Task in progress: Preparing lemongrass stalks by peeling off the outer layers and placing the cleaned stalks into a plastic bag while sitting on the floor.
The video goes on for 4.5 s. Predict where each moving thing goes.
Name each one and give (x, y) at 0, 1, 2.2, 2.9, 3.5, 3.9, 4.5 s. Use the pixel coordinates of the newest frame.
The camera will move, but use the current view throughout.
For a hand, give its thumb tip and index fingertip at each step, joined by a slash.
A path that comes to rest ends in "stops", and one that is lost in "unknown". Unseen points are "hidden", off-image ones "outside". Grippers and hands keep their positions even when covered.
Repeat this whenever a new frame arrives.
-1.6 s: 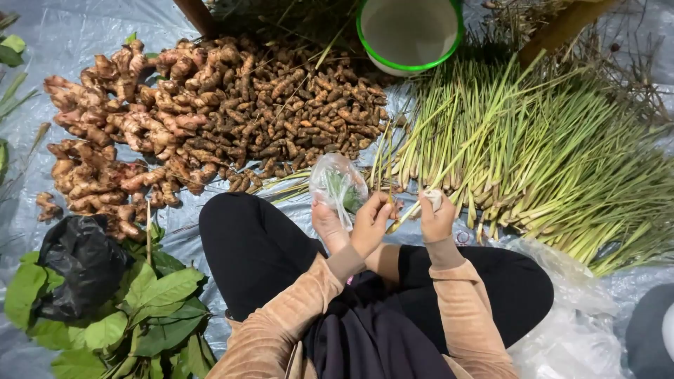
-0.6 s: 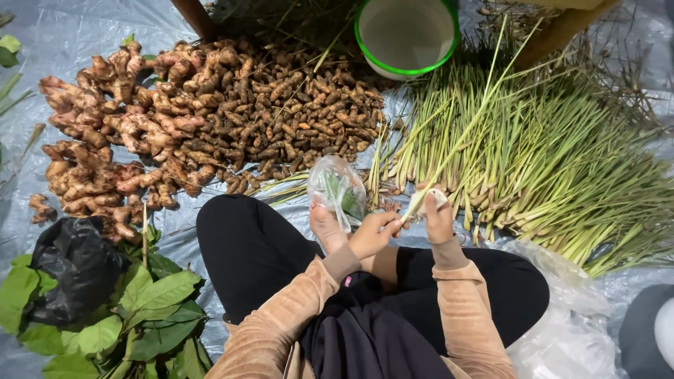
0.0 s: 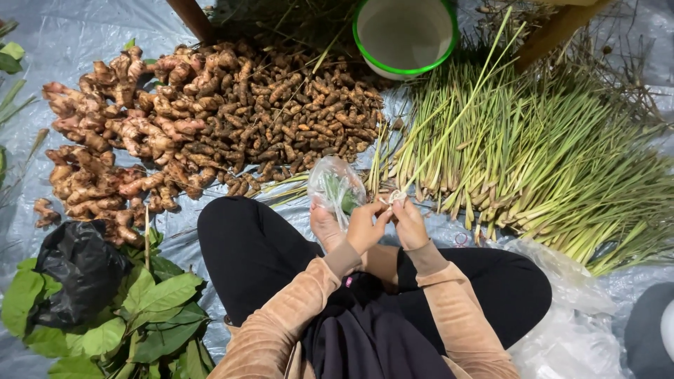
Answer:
white cloth: (398, 198) (498, 194) (407, 195) (398, 197) (402, 195) (405, 227) (416, 230)
slender lemongrass stalk: (453, 126) (490, 200) (453, 104) (471, 117) (465, 110) (479, 119) (453, 108)
left hand: (389, 212)/(390, 217) (388, 252)/(390, 259) (402, 216)/(406, 217) (395, 216)/(395, 215) (397, 215)/(402, 216) (401, 222)/(402, 225) (393, 214)/(395, 215)
right hand: (396, 200)/(389, 198) (517, 189)/(503, 189) (432, 212)/(415, 204) (417, 206)/(412, 203) (413, 201)/(411, 217) (427, 198)/(400, 198) (420, 220)/(406, 215)

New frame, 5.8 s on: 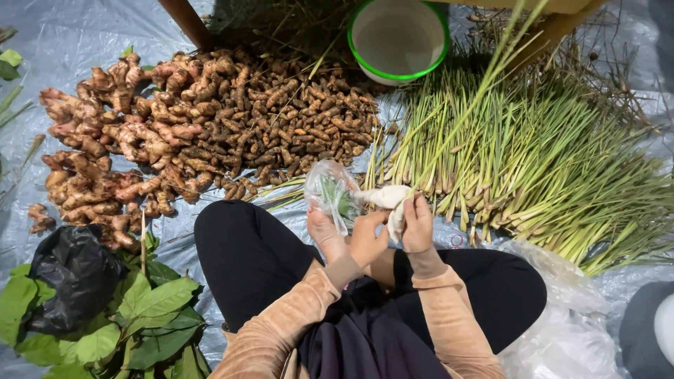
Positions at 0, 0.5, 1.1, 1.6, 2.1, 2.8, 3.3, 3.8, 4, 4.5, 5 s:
white cloth: (392, 204) (395, 214) (457, 203) (485, 208) (537, 216) (410, 207) (422, 211) (393, 205) (393, 212) (380, 213) (382, 215)
slender lemongrass stalk: (460, 121) (454, 119) (476, 204) (491, 221) (486, 237) (477, 136) (500, 148) (486, 125) (459, 121) (375, 122) (365, 122)
left hand: (388, 223)/(395, 224) (387, 228)/(390, 231) (378, 262)/(377, 270) (379, 269)/(376, 276) (334, 276)/(334, 277) (388, 227)/(391, 232) (401, 230)/(399, 240) (384, 214)/(395, 210) (375, 202)/(371, 209) (375, 191)/(381, 202) (372, 186)/(379, 201)
right hand: (408, 202)/(405, 191) (403, 204)/(389, 213) (489, 195)/(473, 193) (527, 203)/(506, 202) (585, 224)/(564, 215) (436, 196)/(415, 181) (450, 199)/(431, 202) (405, 204)/(390, 209) (403, 205)/(387, 216) (380, 222)/(369, 212) (381, 219)/(371, 237)

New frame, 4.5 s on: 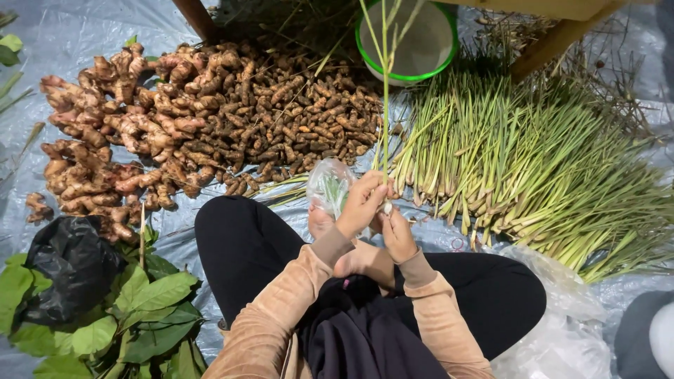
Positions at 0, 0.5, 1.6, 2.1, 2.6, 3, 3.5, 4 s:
white cloth: (386, 208) (389, 211) (412, 210) (397, 217) (416, 211) (401, 215) (453, 205) (450, 200)
slender lemongrass stalk: (385, 116) (376, 116) (496, 123) (478, 127) (474, 156) (461, 145) (464, 202) (444, 204)
left hand: (385, 186)/(390, 197) (382, 181)/(388, 196) (378, 198)/(383, 191) (386, 217)/(393, 220) (390, 230)/(388, 239) (385, 225)/(385, 237) (369, 241)/(370, 251) (348, 250)/(355, 247)
right hand: (386, 217)/(375, 208) (388, 214)/(378, 232) (430, 193)/(412, 197) (407, 200)/(397, 208) (435, 192)/(424, 198) (417, 196)/(407, 206) (477, 194)/(471, 190) (475, 189)/(462, 189)

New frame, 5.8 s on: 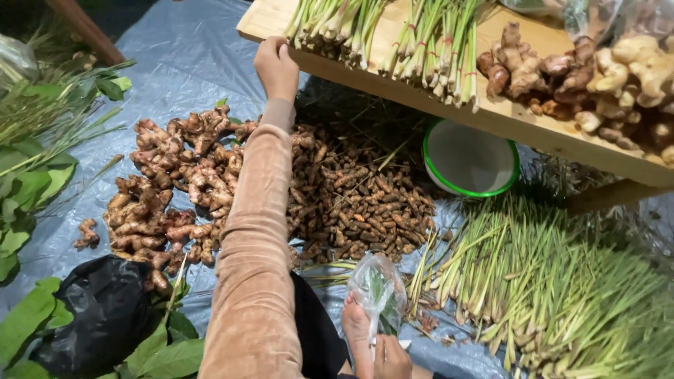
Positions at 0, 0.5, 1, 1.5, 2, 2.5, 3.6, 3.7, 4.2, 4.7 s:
white cloth: hidden hidden (575, 330) (594, 322) (571, 313) (576, 314) (446, 299) (437, 295) (427, 295) (459, 295)
thick leafy lemongrass stalk: hidden hidden hidden hidden hidden (618, 301) (547, 249) (534, 235) (521, 234) (517, 266)
left hand: (284, 51)/(286, 45) (398, 238)/(393, 242) (420, 359)/(422, 354) (412, 355)/(414, 352) (409, 356)/(413, 353) (411, 356)/(414, 355) (433, 309)/(432, 327) (430, 306)/(433, 320) (426, 314)/(426, 321) (431, 324)/(424, 334)
right hand: (380, 341)/(378, 340) (390, 312)/(393, 317) (625, 338)/(613, 333) (626, 327)/(627, 324) (562, 314)/(570, 323) (570, 310)/(575, 327) (484, 296)/(463, 288) (466, 295)/(449, 286) (430, 300)/(425, 289) (466, 289)/(458, 289)

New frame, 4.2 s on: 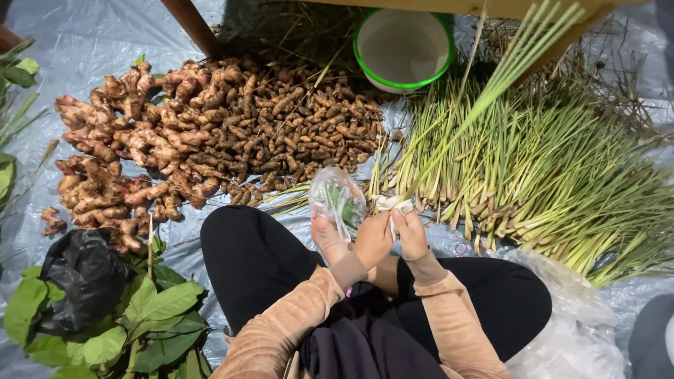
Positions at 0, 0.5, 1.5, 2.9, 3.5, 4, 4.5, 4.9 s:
white cloth: (394, 208) (422, 199) (410, 210) (490, 203) (508, 208) (399, 207) (413, 210) (444, 207)
thick leafy lemongrass stalk: (469, 124) (469, 156) (454, 168) (469, 216) (431, 173) (459, 158) (457, 180) (451, 207)
left hand: (389, 220)/(391, 228) (397, 230)/(393, 241) (397, 238)/(400, 229) (366, 246)/(365, 251) (349, 227)/(359, 225) (380, 224)/(386, 214) (386, 238)/(390, 231) (384, 252)/(388, 247)
right hand: (397, 212)/(392, 204) (427, 193)/(420, 194) (421, 203)/(416, 196) (521, 198)/(513, 194) (543, 218)/(524, 202) (403, 213)/(408, 199) (423, 203)/(417, 203) (461, 200)/(459, 197)

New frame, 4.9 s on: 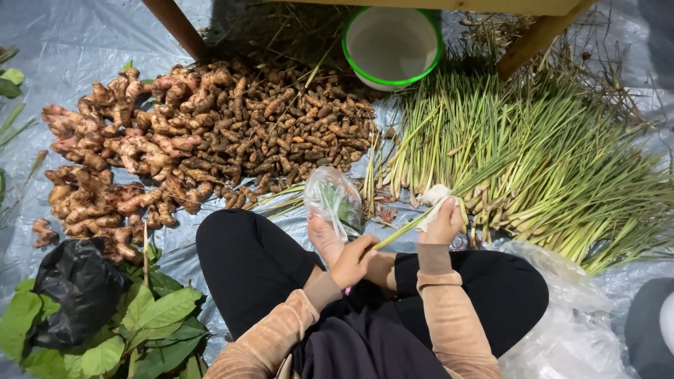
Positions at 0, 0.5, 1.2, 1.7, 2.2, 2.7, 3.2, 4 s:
white cloth: (436, 203) (464, 200) (504, 200) (392, 208) (392, 211) (378, 217) (387, 222) (456, 214)
thick leafy lemongrass stalk: (442, 203) (442, 218) (406, 176) (450, 157) (465, 156) (440, 154) (467, 161) (479, 217)
left hand: (377, 251)/(381, 246) (367, 258)/(373, 253) (337, 236)/(344, 228) (375, 226)/(388, 219) (377, 229)/(384, 233) (366, 227)/(372, 234) (372, 235)/(378, 241) (381, 267)/(383, 268)
right hand: (453, 195)/(450, 192) (490, 195)/(488, 193) (532, 201)/(520, 191) (408, 201)/(395, 200) (406, 207)/(392, 209) (382, 218)/(375, 217) (401, 219)/(395, 219) (484, 211)/(469, 202)

